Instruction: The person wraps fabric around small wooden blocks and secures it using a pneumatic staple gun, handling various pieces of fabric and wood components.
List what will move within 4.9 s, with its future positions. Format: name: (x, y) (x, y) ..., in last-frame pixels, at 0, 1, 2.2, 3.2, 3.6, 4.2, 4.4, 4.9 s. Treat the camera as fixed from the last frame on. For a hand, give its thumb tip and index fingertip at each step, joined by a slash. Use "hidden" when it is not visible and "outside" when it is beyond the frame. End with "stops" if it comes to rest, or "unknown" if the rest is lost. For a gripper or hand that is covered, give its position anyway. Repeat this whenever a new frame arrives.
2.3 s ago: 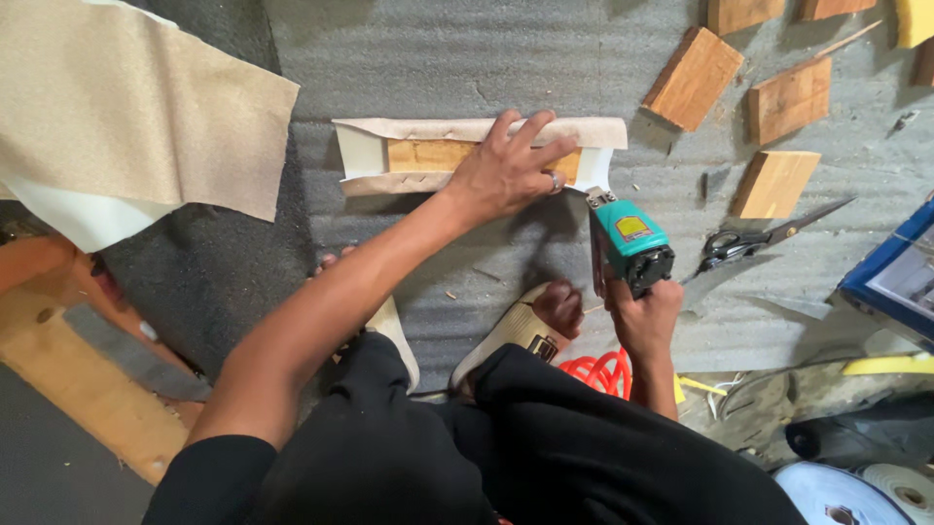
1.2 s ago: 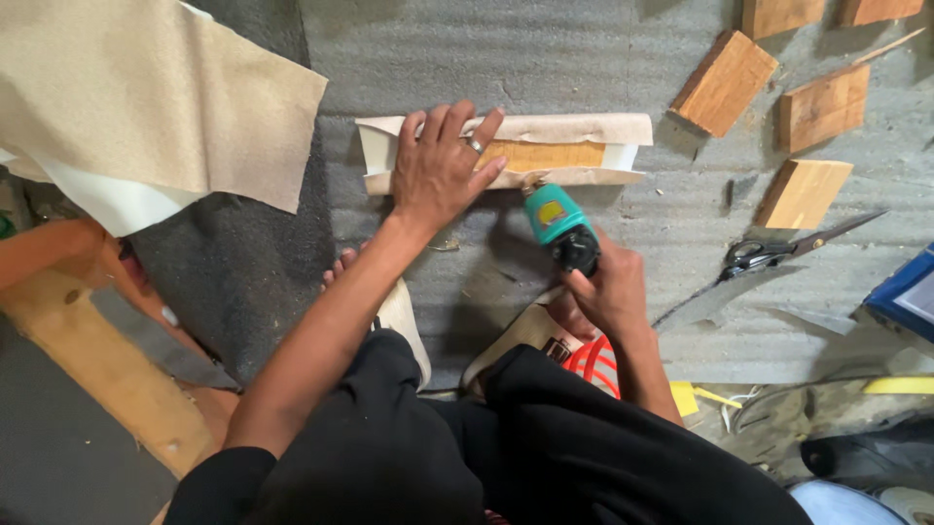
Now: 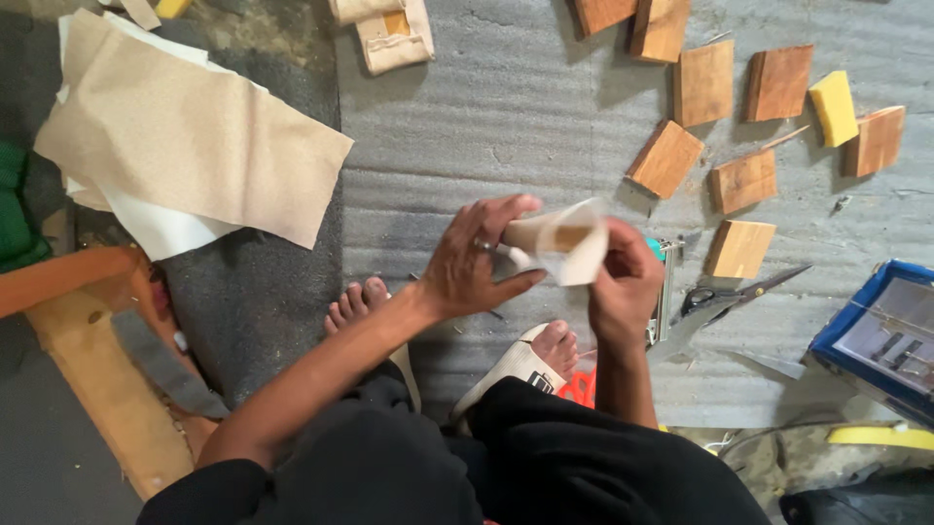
teal pneumatic staple gun: (657, 277) (657, 277) (657, 277) (603, 266) (586, 269) (596, 264) (685, 238) (685, 265)
orange coiled air hose: (579, 389) (579, 389) (579, 389) (670, 386) (689, 379) (696, 380) (707, 403) (722, 393)
wooden slat wrapped in beige fabric: (558, 241) (576, 256) (614, 218) (613, 199) (594, 203) (578, 203) (537, 198) (616, 235)
left hand: (541, 275)/(521, 201) (574, 295)/(626, 250) (625, 252)/(702, 209) (561, 202)/(619, 126) (540, 224)/(590, 127) (521, 259)/(562, 135) (496, 196)/(483, 156) (498, 269)/(512, 206)
right hand: (588, 247)/(608, 217) (613, 287)/(614, 265) (627, 246)/(659, 220) (603, 281)/(619, 253) (584, 284)/(603, 249) (596, 276)/(611, 261) (659, 262)/(689, 256) (646, 252)/(633, 232)

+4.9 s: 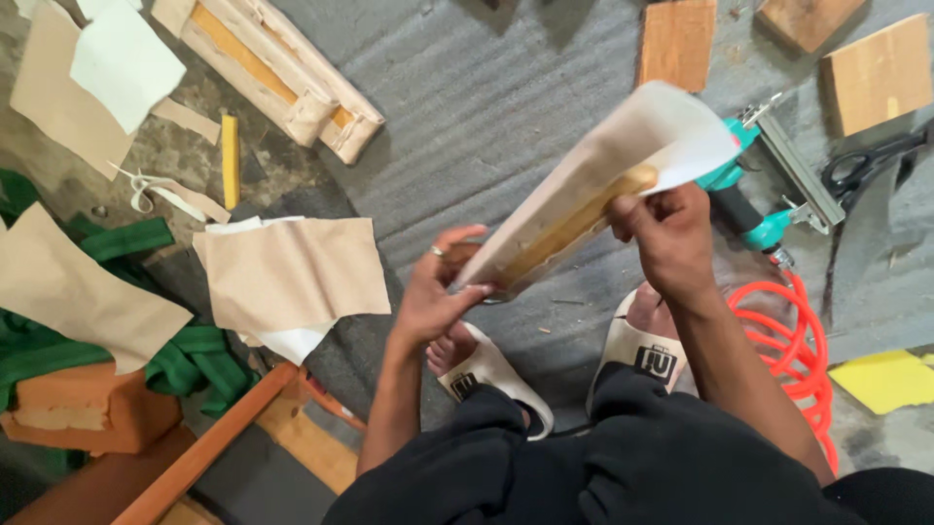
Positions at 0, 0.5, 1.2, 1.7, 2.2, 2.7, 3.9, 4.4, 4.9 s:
teal pneumatic staple gun: (741, 182) (741, 182) (741, 182) (741, 182) (741, 182) (741, 182) (550, 257) (537, 284) (684, 229)
orange coiled air hose: (781, 350) (781, 350) (781, 350) (781, 350) (781, 350) (781, 350) (713, 329) (717, 329) (799, 371)
wooden slat wrapped in beige fabric: (587, 197) (548, 247) (542, 264) (512, 238) (520, 238) (507, 223) (497, 223) (499, 228) (479, 234)
left hand: (487, 284)/(472, 226) (495, 251)/(516, 206) (517, 286)/(541, 249) (513, 253)/(540, 232) (527, 307)/(536, 256) (501, 245)/(502, 189) (477, 258)/(438, 185) (482, 279)/(431, 183) (441, 255)/(410, 207)
right hand: (617, 202)/(616, 179) (554, 252)/(555, 199) (591, 270)/(565, 246) (574, 258)/(551, 255) (542, 254)/(542, 213) (631, 222)/(653, 181) (553, 270)/(553, 236) (545, 298)/(541, 258) (680, 259)/(704, 211)

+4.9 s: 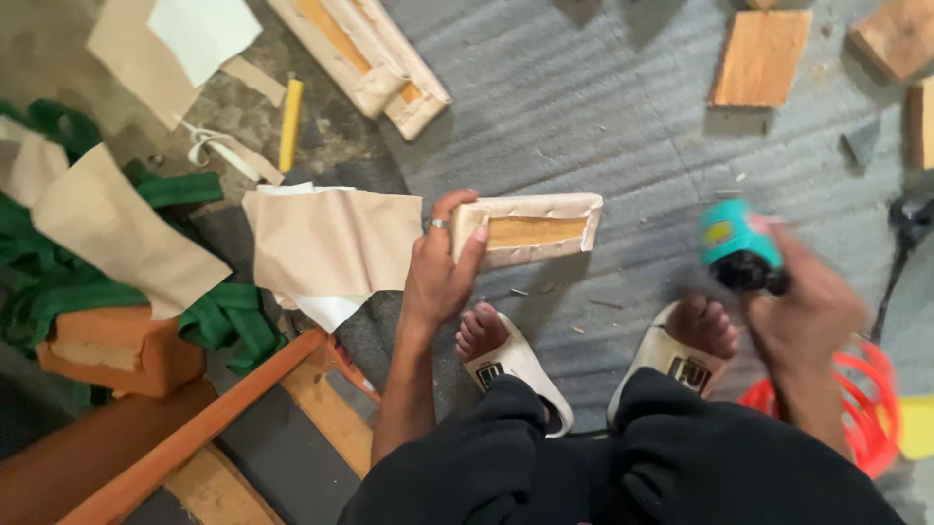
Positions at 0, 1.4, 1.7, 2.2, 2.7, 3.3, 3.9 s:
teal pneumatic staple gun: (741, 248) (840, 240) stops
orange coiled air hose: (854, 408) (861, 384) stops
wooden slat wrapped in beige fabric: (528, 229) (277, 40) stops
beige fabric sheet with white backing: (333, 241) (492, 224) (564, 172) (549, 186) (532, 192) (537, 190) (572, 169)
long yellowish wooden block: hidden hidden hidden outside outside (624, 150) (568, 174)
left hand: (488, 245)/(464, 194) (403, 254)/(394, 219) (458, 207)/(455, 197) (459, 181)/(454, 178) (457, 189)/(454, 185) (461, 191)/(451, 183) (469, 214)/(464, 220)
right hand: (732, 278)/(766, 232) (624, 225)/(574, 211) (739, 160)/(751, 137) outside outside (588, 214)/(551, 144) (519, 219)/(472, 178)

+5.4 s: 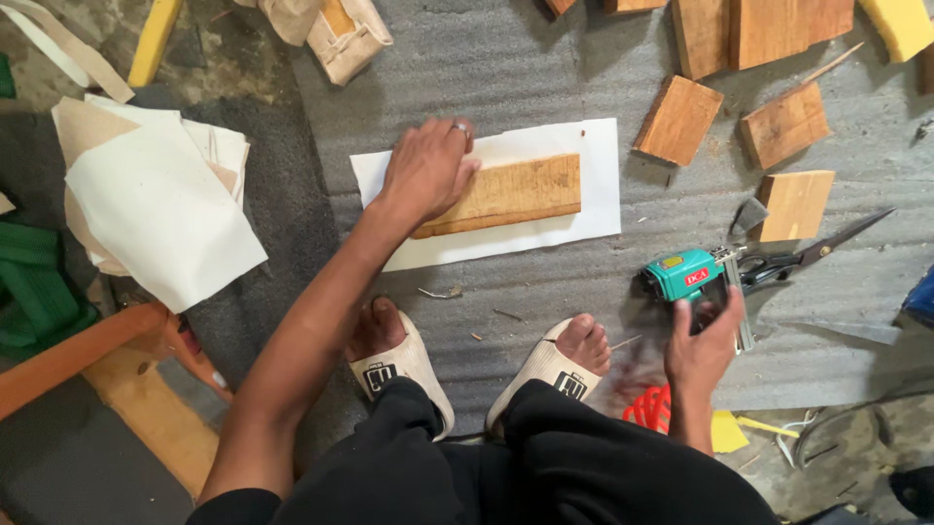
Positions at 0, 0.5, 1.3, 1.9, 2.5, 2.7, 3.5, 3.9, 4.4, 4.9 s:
teal pneumatic staple gun: (692, 281) (682, 257) (586, 182) (498, 188) (650, 230) (687, 253) stops
orange coiled air hose: (649, 408) (622, 405) (596, 383) (543, 384) (597, 397) (604, 400) (599, 422) stops
beige fabric sheet with white backing: (489, 193) (483, 217) (484, 221) (467, 231) (487, 227) (499, 228) (514, 250) (450, 212) (484, 223) (480, 207)
long yellowish wooden block: (496, 195) (490, 201) (497, 202) (470, 201) (489, 202) (494, 203) (475, 262) (459, 253) (483, 242) (484, 224)
left hand: (473, 167)/(464, 142) (505, 226)/(532, 171) (487, 216)/(502, 175) (396, 187)/(393, 153) (446, 194)/(433, 151) (502, 227)/(493, 152) (470, 282)/(484, 225) (410, 251)/(424, 211) (433, 221)/(427, 220) (511, 254)/(525, 177)
right hand: (684, 305)/(733, 284) (667, 279)/(660, 290) (575, 209)/(589, 236) (490, 219)/(511, 230) (630, 262)/(658, 243) (660, 281)/(697, 257) (528, 321)/(525, 253) (533, 289)/(529, 266) (535, 218)/(530, 215) (518, 196)/(515, 190)

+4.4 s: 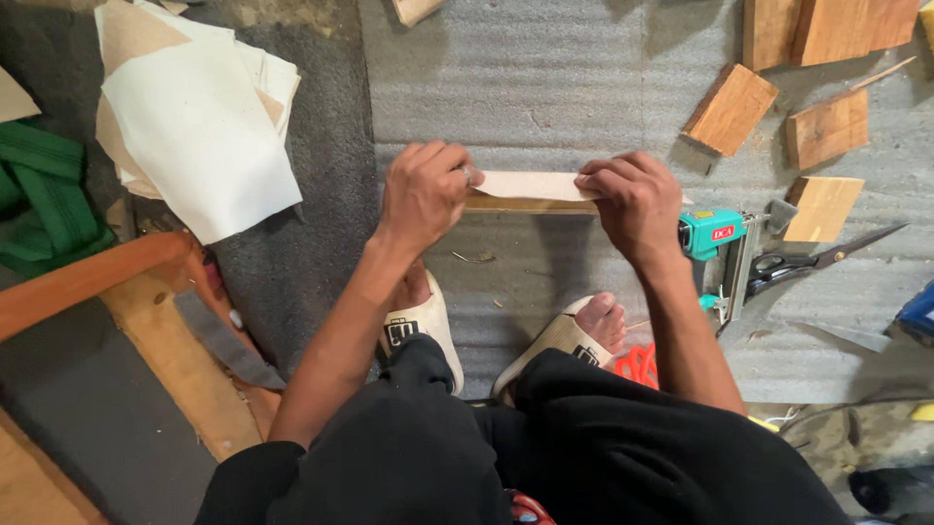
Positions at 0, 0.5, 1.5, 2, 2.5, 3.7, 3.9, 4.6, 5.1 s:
teal pneumatic staple gun: (712, 245) (712, 245) (702, 214) (654, 198) (633, 195) (640, 204) (694, 224) (702, 233) (702, 233)
beige fabric sheet with white backing: (533, 185) (528, 169) (540, 162) (544, 161) (534, 162) (534, 159) (540, 160) (608, 149) (646, 166)
long yellowish wooden block: (528, 206) (528, 188) (538, 179) (545, 179) (532, 181) (522, 179) (539, 180) (577, 175) (640, 172)
left hand: (478, 179)/(474, 176) (548, 222)/(577, 143) (559, 213)/(588, 156) (547, 196)/(554, 152) (495, 162)/(496, 158) (466, 168)/(459, 126) (524, 217)/(537, 141) (548, 219)/(536, 131) (587, 191)/(586, 124)
right hand: (586, 185)/(583, 181) (573, 160)/(572, 153) (676, 252)/(673, 271) (630, 225)/(633, 244) (612, 220)/(634, 229) (625, 237)/(649, 237) (670, 252)/(706, 233) (611, 185)/(596, 192) (631, 198)/(635, 177)

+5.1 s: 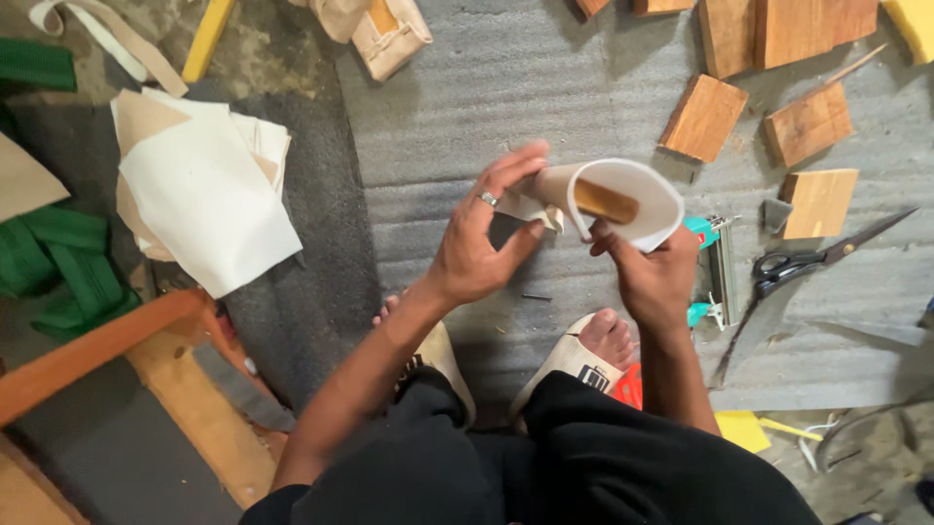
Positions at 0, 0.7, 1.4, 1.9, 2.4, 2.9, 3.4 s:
teal pneumatic staple gun: (703, 251) (703, 251) (703, 251) (703, 251) (675, 246) (670, 252) (584, 239)
orange coiled air hose: (628, 386) (628, 386) (628, 386) (628, 386) (628, 386) (626, 384) (668, 359)
beige fabric sheet with white backing: (606, 197) (578, 238) (580, 223) (610, 227) (565, 178) (583, 175) (573, 175)
long yellowish wooden block: (601, 203) (576, 227) (579, 230) (608, 232) (559, 193) (578, 188) (568, 190)
left hand: (546, 227)/(537, 166) (541, 249)/(576, 214) (559, 237)/(611, 245) (590, 300)/(653, 248) (515, 189)/(554, 132) (537, 184)/(569, 115) (527, 209)/(560, 129)
right hand: (601, 226)/(604, 205) (613, 259)/(601, 223) (628, 243)/(628, 239) (601, 240)/(617, 204) (653, 265)/(717, 237) (664, 258)/(683, 249) (586, 248)/(596, 220)

